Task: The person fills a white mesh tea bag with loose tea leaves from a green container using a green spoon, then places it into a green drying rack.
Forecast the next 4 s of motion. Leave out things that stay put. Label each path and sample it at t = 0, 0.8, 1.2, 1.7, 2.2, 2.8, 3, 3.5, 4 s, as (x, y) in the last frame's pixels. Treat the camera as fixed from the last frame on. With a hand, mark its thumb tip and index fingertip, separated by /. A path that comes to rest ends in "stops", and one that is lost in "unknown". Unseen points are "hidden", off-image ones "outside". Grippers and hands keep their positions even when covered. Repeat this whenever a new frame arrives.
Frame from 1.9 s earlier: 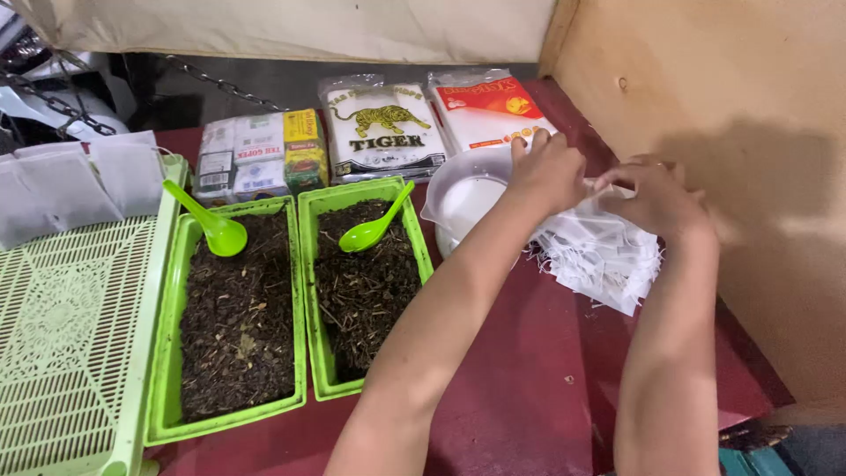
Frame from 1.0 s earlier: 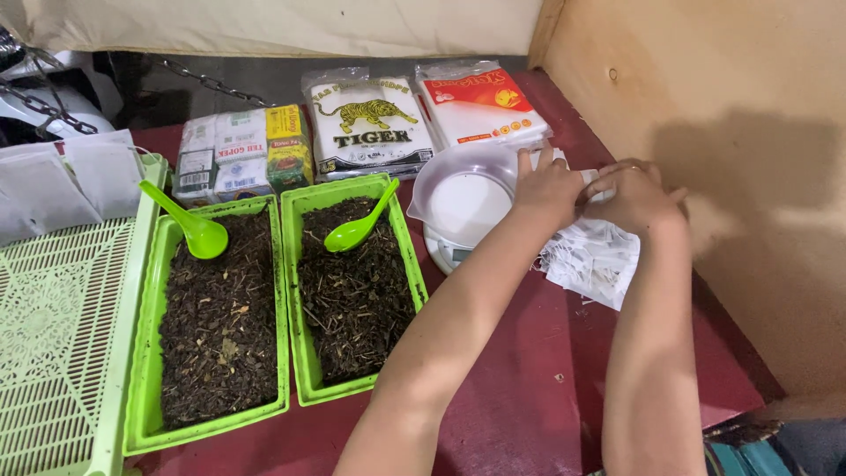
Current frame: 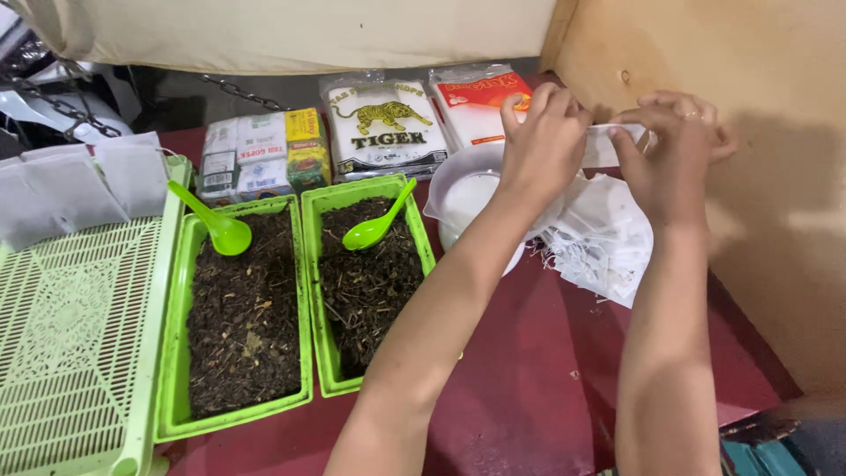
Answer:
white mesh tea bag: (603, 147) (396, 160) (294, 199) (288, 238) (281, 261) (297, 269) (294, 266) (282, 259) (282, 254)
left hand: (573, 134)/(582, 130) (364, 142)/(367, 136) (258, 175)/(268, 165) (258, 219)/(273, 224) (237, 230)/(244, 235) (285, 250)/(245, 246) (279, 233)/(254, 246) (263, 233)/(253, 227) (273, 232)/(265, 223)
right hand: (608, 127)/(613, 121) (407, 138)/(398, 127) (302, 168)/(295, 163) (293, 209)/(297, 205) (279, 230)/(289, 230) (277, 236)/(301, 230) (276, 228)/(299, 227) (307, 217)/(282, 204) (287, 229)/(299, 226)

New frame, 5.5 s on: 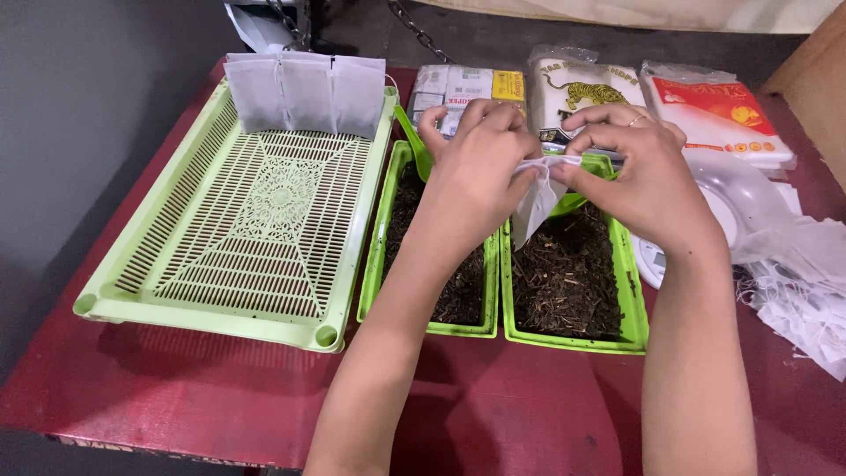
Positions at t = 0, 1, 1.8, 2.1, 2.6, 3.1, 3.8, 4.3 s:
white mesh tea bag: (537, 198) (544, 188) (552, 147) (552, 148) (562, 170) (569, 156) (580, 150) (572, 159)
left hand: (532, 173)/(530, 171) (540, 155)/(538, 144) (538, 140)/(527, 145) (523, 135)/(518, 138) (570, 172)/(544, 129) (556, 220)/(532, 201) (565, 214)/(529, 203) (577, 196)/(553, 182)
right hand: (553, 171)/(568, 164) (557, 154)/(559, 141) (567, 145)/(572, 145) (576, 146)/(582, 145) (586, 137)/(587, 124) (601, 130)/(598, 126) (624, 130)/(622, 119) (614, 139)/(612, 127)

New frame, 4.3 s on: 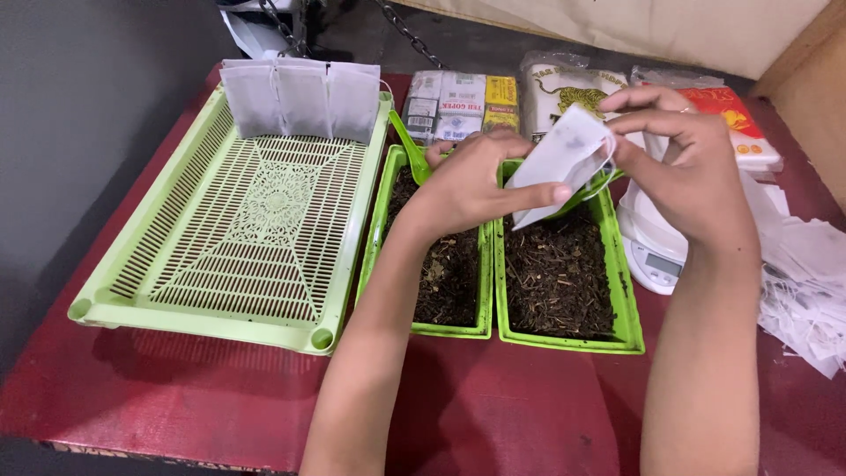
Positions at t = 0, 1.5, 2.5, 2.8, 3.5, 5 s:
white mesh tea bag: (562, 161) (510, 170) stops
green plastic spoon: (576, 197) (571, 198) (607, 227) (581, 216) (576, 198) (576, 175)
left hand: (566, 197)/(544, 184) (501, 204)/(502, 149) (503, 194)/(494, 161) (504, 199)/(497, 165) (504, 199)/(493, 162) (498, 202)/(491, 180)
right hand: (603, 141)/(600, 130) (607, 178)/(617, 172) (654, 207)/(635, 192) (616, 189)/(605, 179) (617, 173)/(609, 163) (612, 154)/(612, 143)

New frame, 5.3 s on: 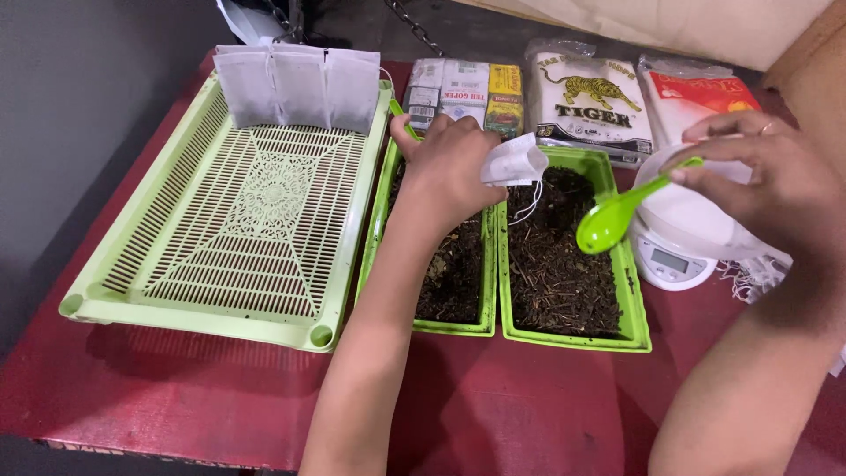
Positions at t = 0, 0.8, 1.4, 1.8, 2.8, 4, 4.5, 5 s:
white mesh tea bag: (510, 163) (506, 162) (506, 163) (509, 166) (515, 184) (529, 207) (531, 209) (529, 185)
green plastic spoon: (625, 206) (595, 144) (587, 176) (587, 187) (637, 157) (617, 164) (599, 164) (603, 129)
left hand: (501, 196)/(491, 173) (498, 196)/(489, 172) (498, 197)/(490, 173) (501, 201)/(489, 175) (504, 222)/(491, 191) (537, 231)/(515, 206) (552, 231)/(515, 209) (557, 200)/(510, 196)
right hand: (676, 172)/(669, 159) (634, 133)/(635, 125) (621, 157)/(617, 150) (623, 153)/(625, 153) (719, 109)/(711, 111) (684, 115)/(678, 119) (639, 127)/(638, 129) (666, 109)/(660, 101)

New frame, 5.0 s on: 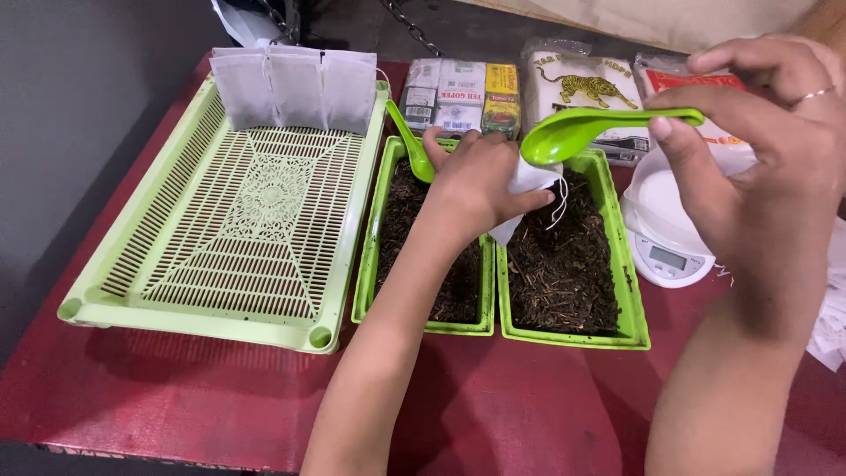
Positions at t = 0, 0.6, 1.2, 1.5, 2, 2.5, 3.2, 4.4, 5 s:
white mesh tea bag: (525, 184) (515, 164) (518, 152) (525, 154) (535, 162) (551, 159) (554, 153) (576, 119) (571, 125)
green plastic spoon: (592, 126) (603, 157) (578, 191) stops
left hand: (553, 198)/(506, 194) (539, 170)/(501, 156) (540, 155)/(507, 141) (545, 159)/(516, 157) (556, 173)/(528, 154) (551, 221)/(524, 149) (543, 180)/(521, 166) (550, 178)/(518, 186) (555, 184)/(526, 189)
right hand: (658, 106)/(652, 98) (646, 123)/(655, 120) (613, 161)/(627, 164) (560, 163)/(566, 150) (557, 150)/(557, 150) (599, 130)/(598, 121) (615, 125)/(616, 109) (567, 170)/(574, 178) (575, 176)/(567, 167)

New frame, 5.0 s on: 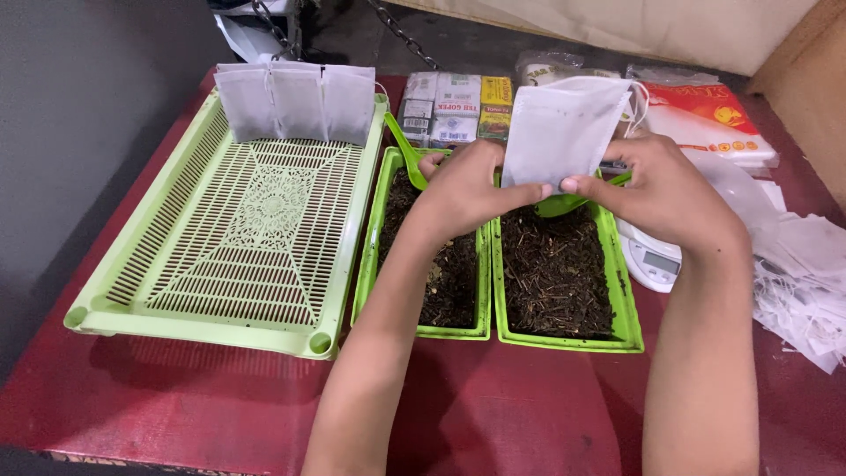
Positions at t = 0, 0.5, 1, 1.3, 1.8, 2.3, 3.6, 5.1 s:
white mesh tea bag: (560, 135) (556, 138) (559, 170) (563, 177) (555, 178) (551, 186) (534, 192) (535, 186)
left hand: (546, 191)/(519, 196) (547, 189)/(527, 191) (546, 215)/(537, 186) (561, 218)/(540, 189) (551, 159)/(548, 149) (555, 167)/(555, 156) (562, 163)/(557, 164) (554, 163)/(543, 159)
right hand: (565, 183)/(558, 175) (561, 187)/(553, 176) (569, 186)/(564, 137) (579, 168)/(573, 154) (595, 151)/(588, 133) (588, 157)/(591, 146) (572, 159)/(574, 151) (567, 159)/(564, 153)

